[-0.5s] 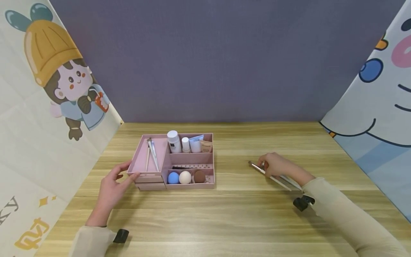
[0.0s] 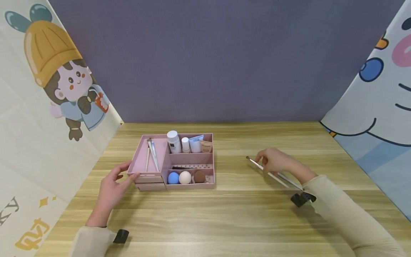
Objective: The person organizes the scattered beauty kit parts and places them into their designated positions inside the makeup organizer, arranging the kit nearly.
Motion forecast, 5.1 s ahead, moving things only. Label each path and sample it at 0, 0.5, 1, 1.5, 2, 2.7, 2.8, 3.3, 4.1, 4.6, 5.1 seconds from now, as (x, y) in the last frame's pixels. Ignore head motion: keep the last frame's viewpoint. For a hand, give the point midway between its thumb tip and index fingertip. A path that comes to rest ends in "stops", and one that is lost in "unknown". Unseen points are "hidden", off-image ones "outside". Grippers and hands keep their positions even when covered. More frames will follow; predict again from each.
cream makeup brush with dark bristles: (268, 173) (265, 168) (259, 165) (252, 160) (243, 155) (227, 150) (224, 149) (211, 147) (196, 148) (187, 147) (177, 146)
right hand: (264, 168) (261, 162) (255, 158) (248, 154) (240, 149) (224, 143) (221, 143) (208, 141) (193, 140) (185, 138) (176, 138)

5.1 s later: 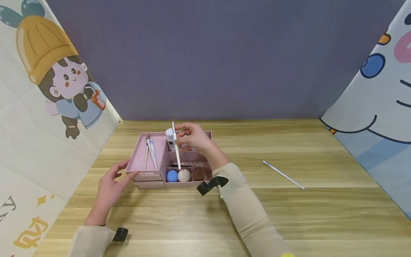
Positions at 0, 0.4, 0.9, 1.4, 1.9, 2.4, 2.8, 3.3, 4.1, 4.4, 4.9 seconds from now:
cream makeup brush with dark bristles: (176, 144) (171, 145) (164, 145) (160, 144) (154, 144) (148, 144) (145, 145) (146, 144) (142, 150) stops
right hand: (175, 136) (171, 137) (164, 136) (160, 136) (155, 135) (149, 136) (145, 139) (146, 139) (145, 141) (144, 140) (147, 138)

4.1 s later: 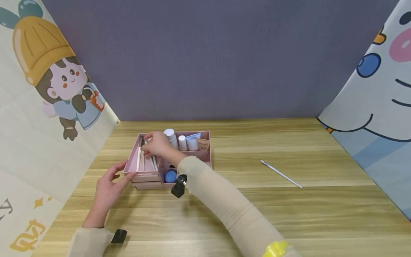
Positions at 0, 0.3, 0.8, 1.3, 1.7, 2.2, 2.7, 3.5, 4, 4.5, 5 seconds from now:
right hand: (142, 145) (141, 143) (144, 142) (153, 144) (161, 149) (181, 154) (199, 154) (226, 159) (241, 160) (256, 162) (266, 164)

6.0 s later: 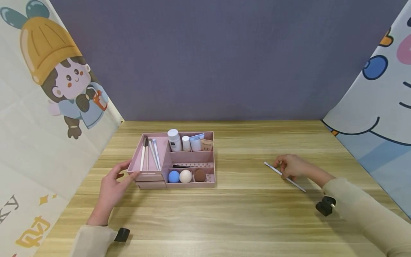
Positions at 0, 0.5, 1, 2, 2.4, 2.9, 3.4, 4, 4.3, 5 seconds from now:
pale blue makeup brush with white bristles: (284, 176) (283, 175) (274, 170) (247, 164) (239, 161) (231, 158) (219, 155) (204, 152) (196, 152) (179, 150)
right hand: (282, 176) (280, 173) (271, 166) (247, 158) (239, 155) (230, 153) (218, 150) (202, 147) (194, 147) (178, 145)

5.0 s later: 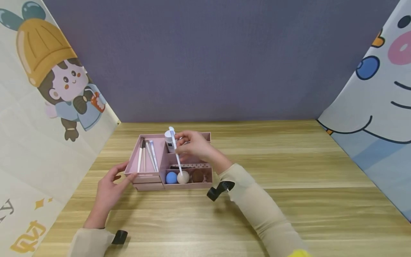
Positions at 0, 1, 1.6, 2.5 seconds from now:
pale blue makeup brush with white bristles: (177, 151) (154, 147) (150, 148) (149, 155)
right hand: (176, 146) (154, 142) (148, 143) (148, 148)

